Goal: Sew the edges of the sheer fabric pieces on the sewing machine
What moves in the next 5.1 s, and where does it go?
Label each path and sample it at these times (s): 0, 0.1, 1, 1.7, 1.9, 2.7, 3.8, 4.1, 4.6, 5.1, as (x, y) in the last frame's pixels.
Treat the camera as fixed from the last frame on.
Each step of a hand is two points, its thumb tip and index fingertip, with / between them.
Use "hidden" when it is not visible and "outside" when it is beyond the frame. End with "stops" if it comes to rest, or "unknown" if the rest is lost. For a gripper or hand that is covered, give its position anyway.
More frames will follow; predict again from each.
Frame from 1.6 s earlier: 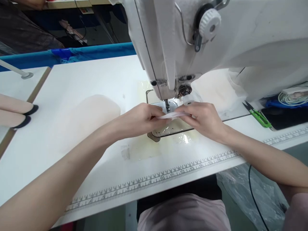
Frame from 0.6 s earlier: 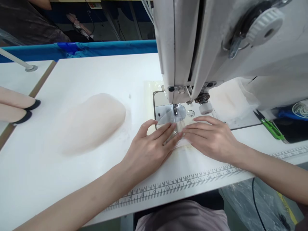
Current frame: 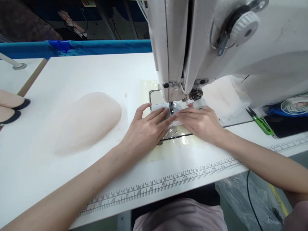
left hand: (169, 125)/(177, 117) (168, 124)/(177, 118) (172, 132)/(176, 125) (169, 127)/(175, 119) (168, 124)/(176, 116) (168, 124)/(174, 119) (170, 126)/(166, 110) (165, 122)/(170, 119) (176, 135)/(176, 120) (177, 136)/(177, 119)
right hand: (183, 117)/(177, 120) (180, 121)/(177, 120) (180, 127)/(176, 128) (182, 120)/(176, 125) (181, 118)/(176, 120) (181, 121)/(176, 119) (184, 119)/(175, 113) (185, 123)/(173, 126) (183, 119)/(178, 116) (181, 120)/(175, 113)

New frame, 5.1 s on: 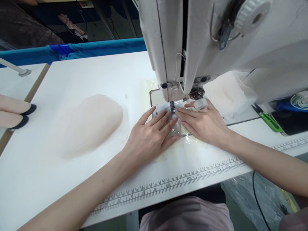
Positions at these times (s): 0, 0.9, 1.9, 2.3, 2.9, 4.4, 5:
sheer pale pink fabric piece: (176, 119) (175, 124) (176, 123) (174, 122) (174, 120) (174, 111) (173, 115)
left hand: (179, 136)/(178, 119) (170, 135)/(174, 131) (171, 137)/(175, 127) (172, 133)/(177, 123) (173, 136)/(176, 125) (174, 126)/(173, 113) (174, 134)/(171, 123)
right hand: (182, 120)/(176, 113) (180, 152)/(180, 129) (183, 131)/(181, 133) (183, 124)/(179, 127) (183, 125)/(177, 125) (185, 117)/(178, 114) (192, 117)/(180, 118)

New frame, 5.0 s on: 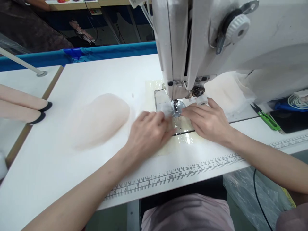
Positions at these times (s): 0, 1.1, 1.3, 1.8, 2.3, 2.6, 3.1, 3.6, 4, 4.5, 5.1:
sheer pale pink fabric piece: (176, 112) (178, 138) (177, 138) (178, 137) (179, 140) (179, 140) (180, 141) (180, 141) (180, 141) (182, 141) (183, 135)
left hand: (177, 129)/(174, 120) (173, 130)/(172, 132) (175, 129)/(172, 132) (175, 131)/(173, 130) (173, 132)/(173, 138) (174, 134)/(175, 138) (173, 135)/(178, 137) (172, 135)/(177, 138) (171, 135)/(177, 139) (178, 134)/(180, 134) (174, 133)/(176, 133)
right hand: (193, 114)/(182, 115) (185, 130)/(188, 129) (181, 135)/(179, 123) (183, 130)/(183, 129) (186, 134)/(182, 130) (187, 133)/(182, 132) (187, 133)/(179, 129) (188, 135)/(181, 135) (187, 134)/(180, 134) (191, 141)/(188, 142) (185, 123)/(184, 127)

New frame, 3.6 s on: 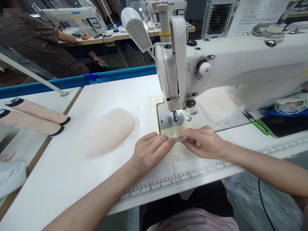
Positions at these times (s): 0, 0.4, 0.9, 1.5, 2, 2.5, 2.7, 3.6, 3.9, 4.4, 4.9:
sheer pale pink fabric piece: (178, 146) (178, 146) (180, 146) (182, 142) (182, 136) (181, 131) (181, 131) (179, 123) (181, 130) (182, 125) (179, 127)
left hand: (171, 141)/(175, 143) (171, 141)/(175, 144) (176, 140)/(178, 139) (174, 140)/(176, 140) (178, 140)/(180, 133) (176, 137)/(180, 128) (176, 136)/(179, 127) (176, 133)/(179, 125) (176, 134)/(181, 127) (176, 121)/(179, 127) (176, 137)/(181, 130)
right hand: (185, 140)/(179, 140) (184, 139)/(178, 139) (187, 145)/(186, 146) (183, 131)/(183, 134) (186, 123)/(183, 126) (182, 124)/(180, 118) (182, 122)/(180, 116) (184, 120)/(180, 114) (183, 134)/(183, 129) (183, 127)/(184, 124) (186, 127)/(184, 131)

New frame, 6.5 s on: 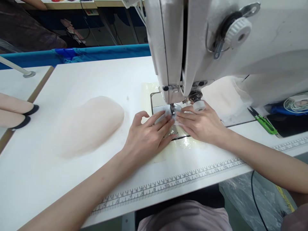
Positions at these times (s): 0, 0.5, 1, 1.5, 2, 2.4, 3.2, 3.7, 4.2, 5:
left hand: (173, 132)/(178, 122) (173, 129)/(176, 119) (174, 130)/(176, 119) (170, 130)/(175, 117) (176, 132)/(176, 119) (179, 137)/(176, 119) (179, 135)/(176, 118) (171, 129)/(174, 121) (172, 134)/(176, 125) (171, 129)/(176, 121)
right hand: (181, 122)/(176, 119) (180, 120)/(177, 116) (178, 121)/(177, 114) (194, 112)/(187, 112) (189, 122)/(179, 125) (189, 120)/(178, 120) (189, 120)/(178, 115) (182, 120)/(178, 125) (179, 131)/(177, 127) (178, 127)/(176, 123)

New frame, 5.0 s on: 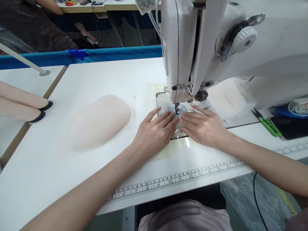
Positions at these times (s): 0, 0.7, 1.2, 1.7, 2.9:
sheer pale pink fabric piece: (178, 116) (177, 115) (175, 112) (174, 109) (76, 185)
left hand: (176, 127)/(181, 120) (175, 133)/(181, 125) (177, 132)/(178, 122) (177, 126)/(178, 117) (54, 183)/(60, 175)
right hand: (183, 126)/(180, 122) (192, 119)/(182, 123) (188, 117)/(181, 117) (191, 115)/(181, 115) (69, 160)/(82, 165)

